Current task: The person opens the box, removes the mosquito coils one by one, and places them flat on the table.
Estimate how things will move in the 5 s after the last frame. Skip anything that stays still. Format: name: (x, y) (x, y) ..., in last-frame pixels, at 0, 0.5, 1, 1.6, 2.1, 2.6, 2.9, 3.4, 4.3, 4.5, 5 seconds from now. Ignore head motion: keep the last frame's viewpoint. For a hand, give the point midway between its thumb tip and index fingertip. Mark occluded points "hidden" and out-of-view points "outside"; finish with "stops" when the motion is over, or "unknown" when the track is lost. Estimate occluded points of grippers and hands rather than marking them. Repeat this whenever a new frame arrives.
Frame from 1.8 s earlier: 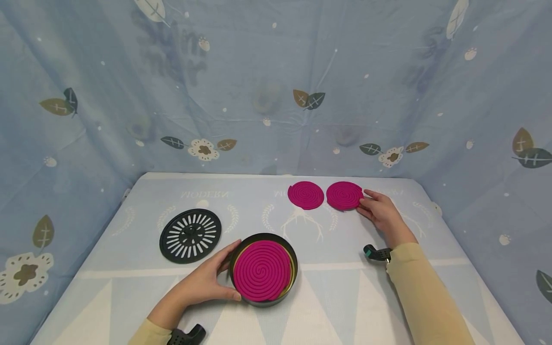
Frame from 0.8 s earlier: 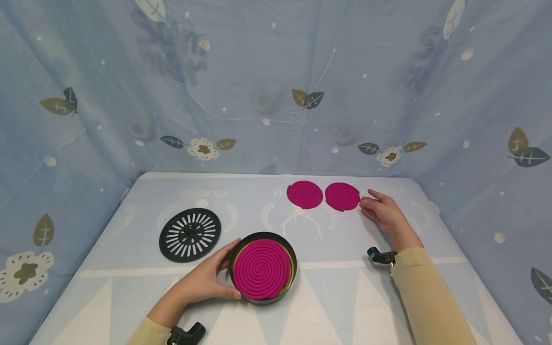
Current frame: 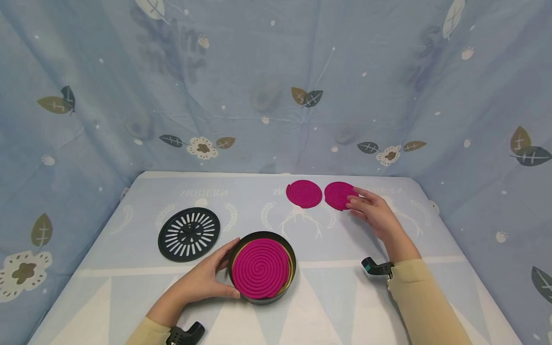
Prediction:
right hand: (351, 195) (333, 199) (315, 208) (293, 219) (278, 229) (267, 242) (265, 243) (266, 241) stops

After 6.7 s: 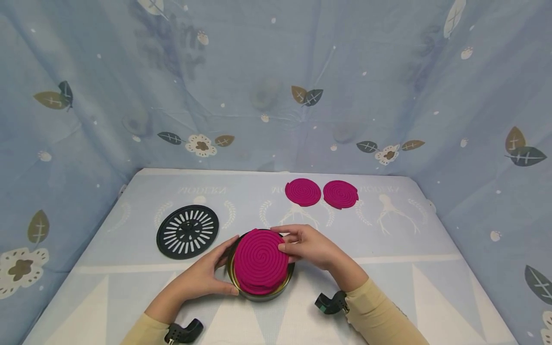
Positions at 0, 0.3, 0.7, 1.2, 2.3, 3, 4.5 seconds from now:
magenta spiral mosquito coil: (261, 257) (265, 249) (280, 233) (303, 221) (341, 206) (365, 199) (377, 194)
right hand: (272, 241) (278, 234) (294, 222) (317, 214) (357, 202) (381, 196) (393, 195)

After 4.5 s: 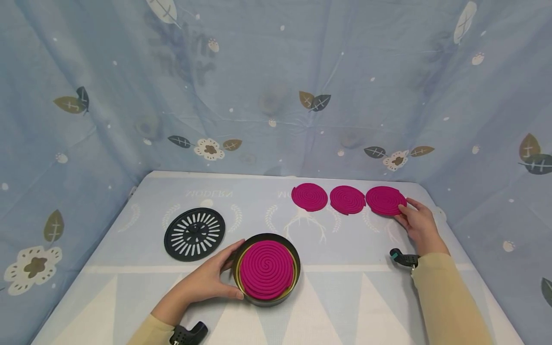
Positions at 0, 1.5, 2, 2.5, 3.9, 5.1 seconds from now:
right hand: (402, 201) (410, 205) (410, 205) (401, 203) (332, 213) (281, 237)

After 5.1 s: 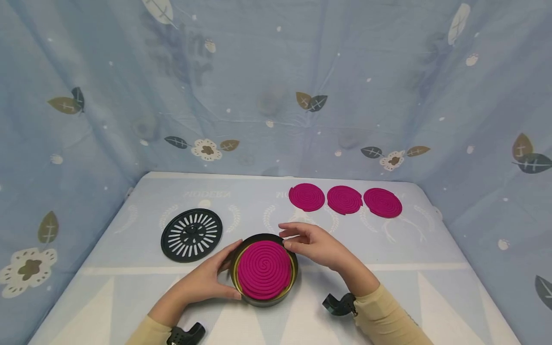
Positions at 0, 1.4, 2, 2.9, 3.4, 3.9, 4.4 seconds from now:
right hand: (279, 237) (268, 246) (268, 245) (274, 253) (272, 258) (274, 257) (280, 251)

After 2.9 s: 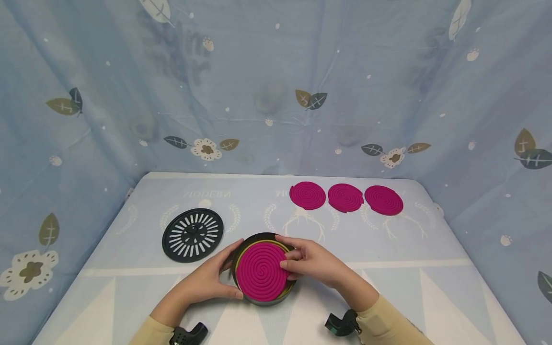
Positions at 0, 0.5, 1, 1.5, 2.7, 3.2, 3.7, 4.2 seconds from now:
magenta spiral mosquito coil: (262, 271) (262, 272) (263, 271) (265, 263) (299, 229) (310, 224) (315, 228) (315, 231)
right hand: (275, 253) (274, 257) (275, 256) (281, 250) (315, 224) (326, 222) (330, 225) (329, 226)

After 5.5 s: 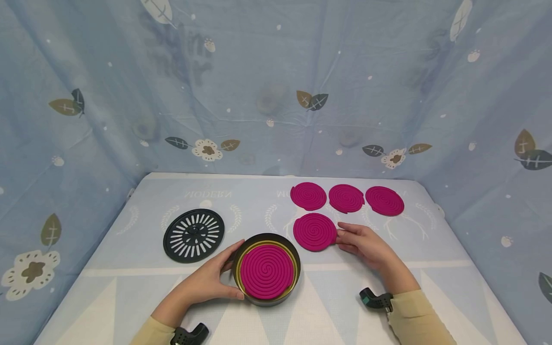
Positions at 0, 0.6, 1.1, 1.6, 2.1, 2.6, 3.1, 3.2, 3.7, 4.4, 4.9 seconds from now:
right hand: (337, 230) (339, 230) (339, 229) (340, 226) (335, 223) (322, 224) (309, 228) (307, 229) (291, 235) (269, 248) (266, 250)

